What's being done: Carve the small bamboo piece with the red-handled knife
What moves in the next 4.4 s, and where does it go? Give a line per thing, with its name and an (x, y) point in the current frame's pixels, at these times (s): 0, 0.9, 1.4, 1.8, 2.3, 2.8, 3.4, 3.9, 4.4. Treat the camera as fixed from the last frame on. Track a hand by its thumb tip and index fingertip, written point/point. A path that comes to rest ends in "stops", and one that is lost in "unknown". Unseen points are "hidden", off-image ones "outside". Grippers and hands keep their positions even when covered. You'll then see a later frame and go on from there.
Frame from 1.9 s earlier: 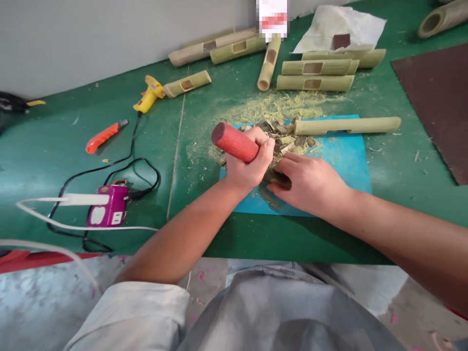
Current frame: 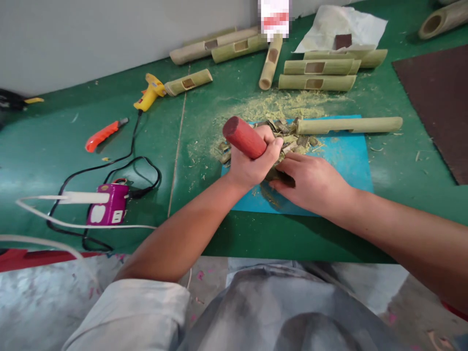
red-handled carving knife: (251, 144) (258, 140) (249, 143) (254, 139) (233, 153) (225, 138) (238, 160) (240, 159) (236, 167)
left hand: (286, 138)/(267, 159) (296, 147)/(265, 164) (287, 136)/(268, 157) (284, 146)/(259, 166) (262, 137)/(256, 156) (250, 127)/(260, 139) (267, 165)/(265, 164) (268, 173)/(265, 164) (266, 171)/(264, 173)
right hand: (277, 180)/(279, 181) (276, 180)/(276, 181) (276, 181)/(279, 181) (274, 182)/(277, 184) (277, 180)/(281, 174) (284, 178)/(278, 168) (276, 181)/(273, 173) stops

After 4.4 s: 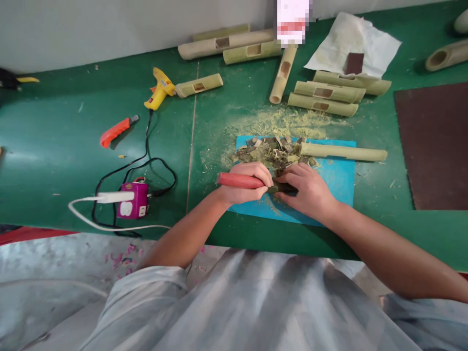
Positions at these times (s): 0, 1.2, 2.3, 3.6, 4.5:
red-handled carving knife: (246, 182) (238, 180) (247, 179) (245, 182) (235, 177)
left hand: (270, 186)/(269, 189) (266, 189)/(259, 189) (270, 188)/(269, 182) (271, 187)/(266, 190) (258, 183)/(266, 181)

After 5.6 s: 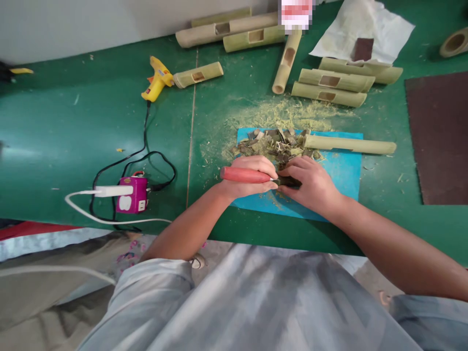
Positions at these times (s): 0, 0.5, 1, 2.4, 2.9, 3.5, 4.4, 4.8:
red-handled carving knife: (251, 176) (238, 172) (244, 172) (238, 169) (235, 170) (237, 169) (237, 168) (246, 172)
left hand: (281, 189)/(276, 182) (269, 172)/(257, 181) (273, 179)/(270, 178) (266, 168)/(266, 176) (263, 169)/(261, 178) (265, 167)/(263, 178) (266, 168)/(262, 180) (274, 183)/(274, 181)

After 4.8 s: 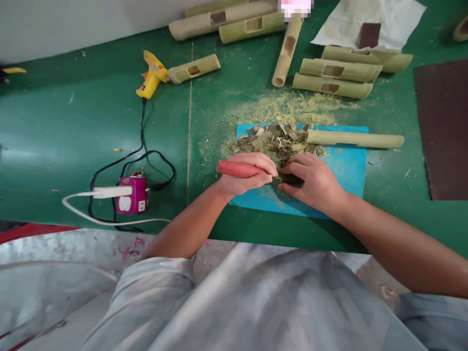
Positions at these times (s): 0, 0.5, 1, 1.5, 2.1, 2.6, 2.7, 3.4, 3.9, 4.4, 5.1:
red-handled carving knife: (246, 171) (249, 172) (249, 171) (244, 169) (235, 168) (242, 169) (244, 169) (247, 173) (237, 172) (239, 174) (242, 168)
small dark green bamboo piece: (278, 178) (279, 179) (279, 179) (276, 178) (275, 177) (276, 178) (277, 178) (278, 179) (275, 177) (273, 176) (272, 168)
left hand: (275, 181)/(275, 179) (275, 182)/(275, 181) (275, 182)/(276, 180) (271, 173)/(266, 179) (263, 169)/(258, 177) (271, 172)/(270, 174) (274, 173)/(272, 174) (274, 178)/(272, 180) (268, 173)/(261, 179) (268, 170)/(267, 171) (267, 165)/(263, 156)
right hand: (279, 183)/(279, 178) (279, 183)/(279, 178) (278, 184)/(280, 179) (279, 183)/(279, 177) (278, 182)/(278, 178) (279, 183)/(278, 178) (279, 183)/(278, 178) (278, 183)/(278, 177) (278, 183)/(278, 176) (278, 180)/(276, 171) (283, 173)/(282, 171)

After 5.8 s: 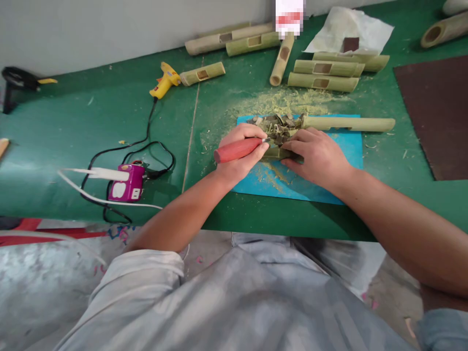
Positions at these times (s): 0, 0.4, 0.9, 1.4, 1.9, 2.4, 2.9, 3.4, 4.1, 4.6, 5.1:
red-handled carving knife: (244, 148) (241, 158) (235, 146) (238, 144) (246, 144) (249, 142) (255, 142) (262, 127) (255, 128) (235, 133) (252, 144)
small dark green bamboo piece: (274, 153) (275, 154) (269, 162) (269, 162) (269, 164) (271, 166) (279, 164) (271, 165) (271, 164) (274, 161) (275, 166)
left hand: (270, 144)/(266, 139) (272, 156)/(268, 151) (256, 147)/(262, 146) (273, 154)/(267, 145) (279, 157)/(270, 153) (283, 162)/(270, 158) (289, 164)/(269, 156) (289, 157)/(276, 140) (288, 155)/(268, 148) (271, 133)/(265, 137) (281, 149)/(270, 156)
right hand: (283, 160)/(281, 155) (279, 159)/(275, 151) (279, 166)/(273, 161) (282, 166)/(276, 159) (284, 168)/(280, 163) (283, 170)/(279, 164) (284, 168)/(280, 164) (283, 172)/(282, 166) (283, 170)/(282, 165) (280, 168)/(282, 166) (279, 174)/(282, 172)

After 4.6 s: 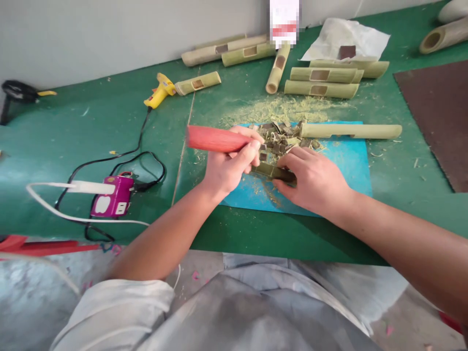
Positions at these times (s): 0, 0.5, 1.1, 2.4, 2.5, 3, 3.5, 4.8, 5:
red-handled carving knife: (226, 141) (245, 153) (246, 154) (260, 145) (257, 146) (254, 148) (248, 136) (252, 143) (251, 146)
left hand: (266, 141)/(260, 146) (277, 159)/(266, 167) (278, 158)/(268, 166) (289, 146)/(272, 163) (285, 144)/(270, 161) (284, 146)/(265, 163) (284, 133)/(266, 158) (276, 145)/(270, 153) (276, 147)/(270, 154)
right hand: (278, 178)/(280, 176) (278, 184)/(281, 183) (277, 187)/(277, 185) (275, 183)/(274, 179) (274, 182)/(274, 179) (268, 184)/(272, 182) (269, 186)/(274, 183) stops

